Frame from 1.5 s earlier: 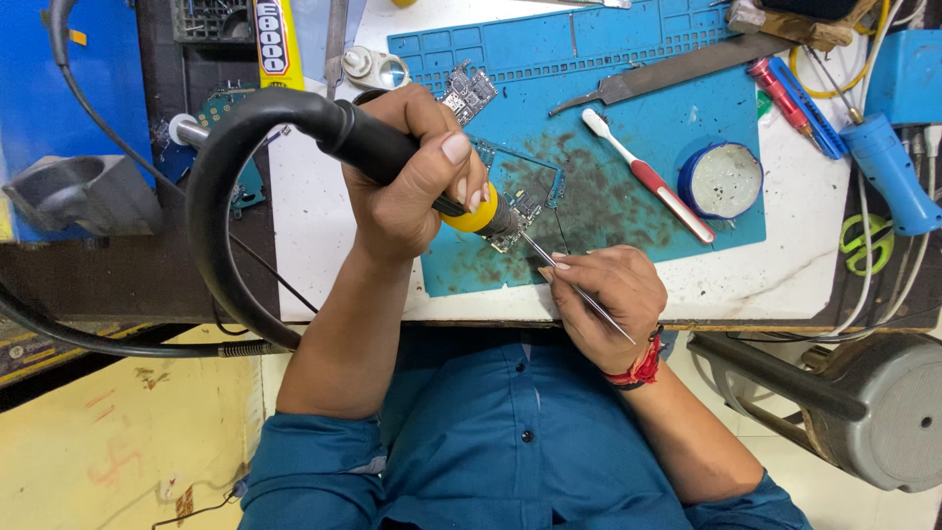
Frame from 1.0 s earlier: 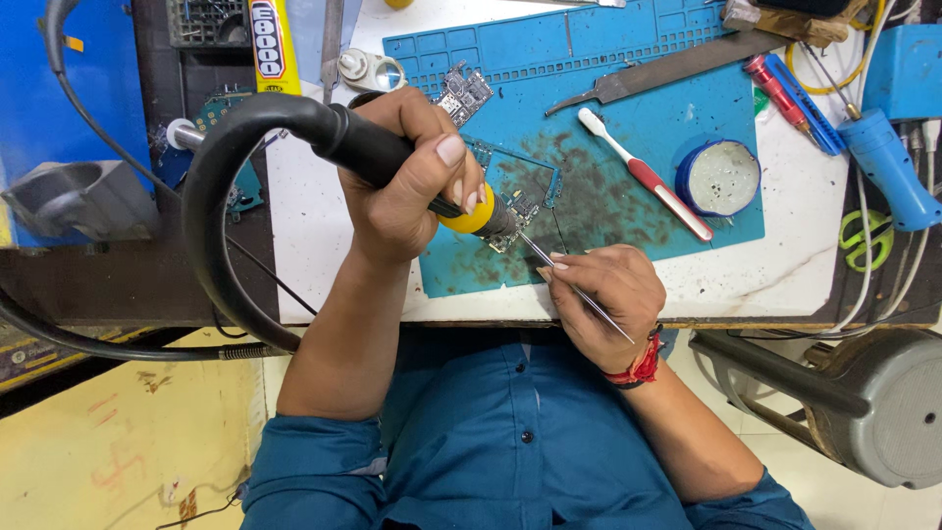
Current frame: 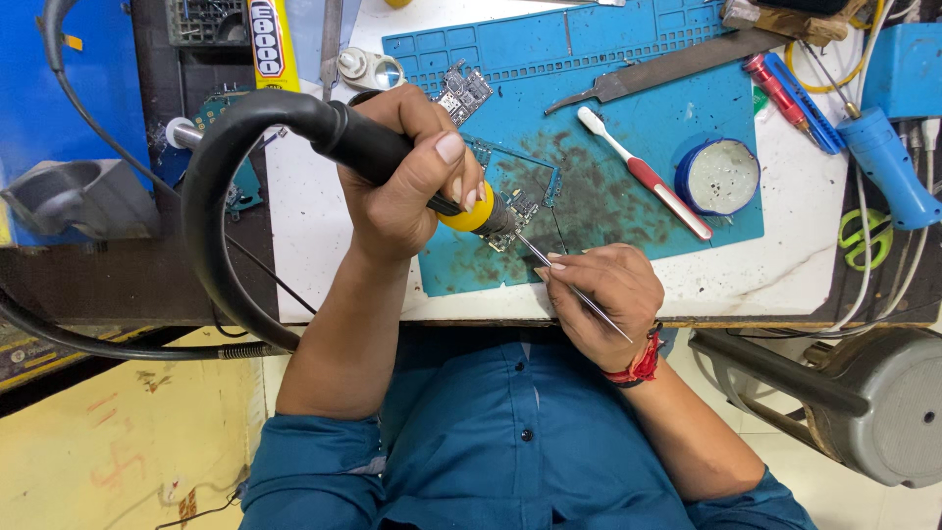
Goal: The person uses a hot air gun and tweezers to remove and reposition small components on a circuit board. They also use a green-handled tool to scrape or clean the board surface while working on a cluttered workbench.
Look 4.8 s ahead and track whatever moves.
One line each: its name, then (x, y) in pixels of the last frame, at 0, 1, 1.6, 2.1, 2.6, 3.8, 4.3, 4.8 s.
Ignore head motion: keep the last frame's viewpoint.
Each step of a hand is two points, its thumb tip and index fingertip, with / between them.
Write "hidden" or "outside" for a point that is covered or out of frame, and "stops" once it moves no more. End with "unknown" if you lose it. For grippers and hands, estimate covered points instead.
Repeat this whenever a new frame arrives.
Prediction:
black and yellow hot air gun: (419, 178) (418, 177) (398, 177) outside (45, 205) stops
metal tweezers: (577, 290) (578, 288) (590, 289) (590, 306) (598, 314) (801, 238) (797, 234) (747, 257)
left hand: (453, 138)/(433, 166) (450, 140)/(434, 167) (409, 143)/(401, 170) outside (79, 296)/(153, 259) (472, 245)/(462, 221) (477, 245)/(469, 222) (469, 243)/(466, 220)
right hand: (550, 275)/(554, 266) (552, 271)/(557, 265) (558, 270)/(576, 270) (561, 283)/(581, 283) (566, 293)/(585, 294) (775, 212)/(792, 212) (773, 210)/(790, 207) (717, 234)/(729, 229)

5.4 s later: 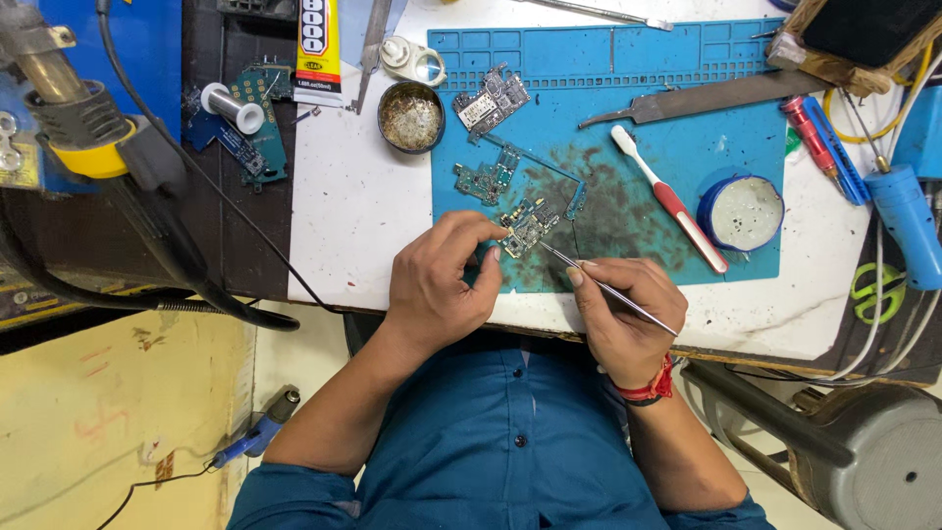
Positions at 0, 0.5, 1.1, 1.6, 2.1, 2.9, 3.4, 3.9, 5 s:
left hand: (492, 255)/(498, 235) (494, 257)/(500, 237) (494, 257)/(500, 238) (495, 256)/(499, 236) (495, 257)/(498, 237) (495, 257)/(499, 238) (495, 256)/(500, 239) (492, 257)/(499, 238) (516, 290)/(522, 262)
right hand: (576, 269)/(588, 266) (572, 273)/(583, 268) (572, 276)/(581, 270) (571, 275)/(583, 270) (569, 275)/(582, 270) (569, 275)/(579, 269) (567, 275)/(578, 268) (576, 275)/(588, 273) (578, 291)/(593, 282)

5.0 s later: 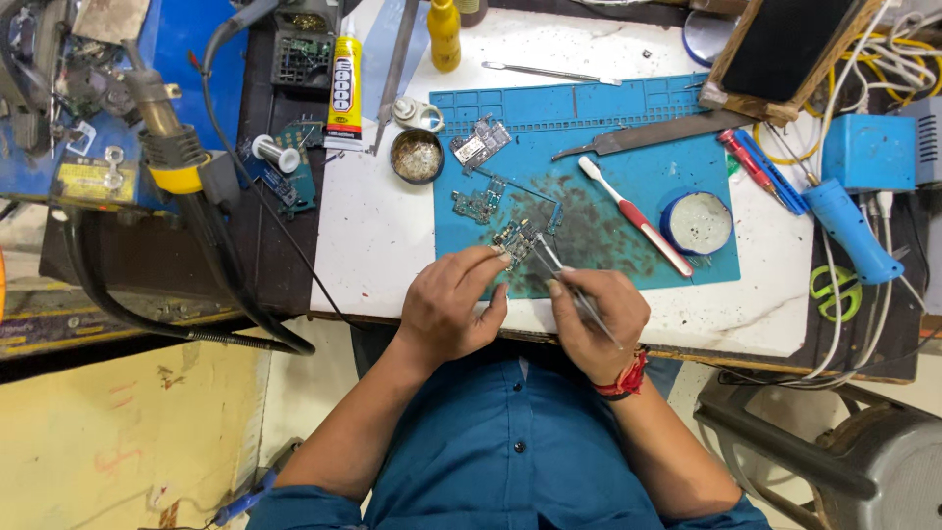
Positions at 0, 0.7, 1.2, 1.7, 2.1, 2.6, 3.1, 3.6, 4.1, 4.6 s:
metal tweezers: (575, 293) (492, 279) (431, 236) (437, 254) (447, 253) (452, 256) stops
green-handled soldering tool: hidden hidden hidden hidden (592, 324) (576, 318) stops
left hand: (503, 287)/(506, 259) (479, 275)/(487, 262) (462, 249)/(451, 233) (476, 255)/(466, 244) (484, 251)/(477, 247) (489, 255)/(479, 249) stops
right hand: (556, 285)/(567, 274) (648, 311)/(672, 289) (889, 245)/(889, 244) (913, 232)/(926, 231) (584, 318)/(596, 304) (560, 310)/(574, 306) stops

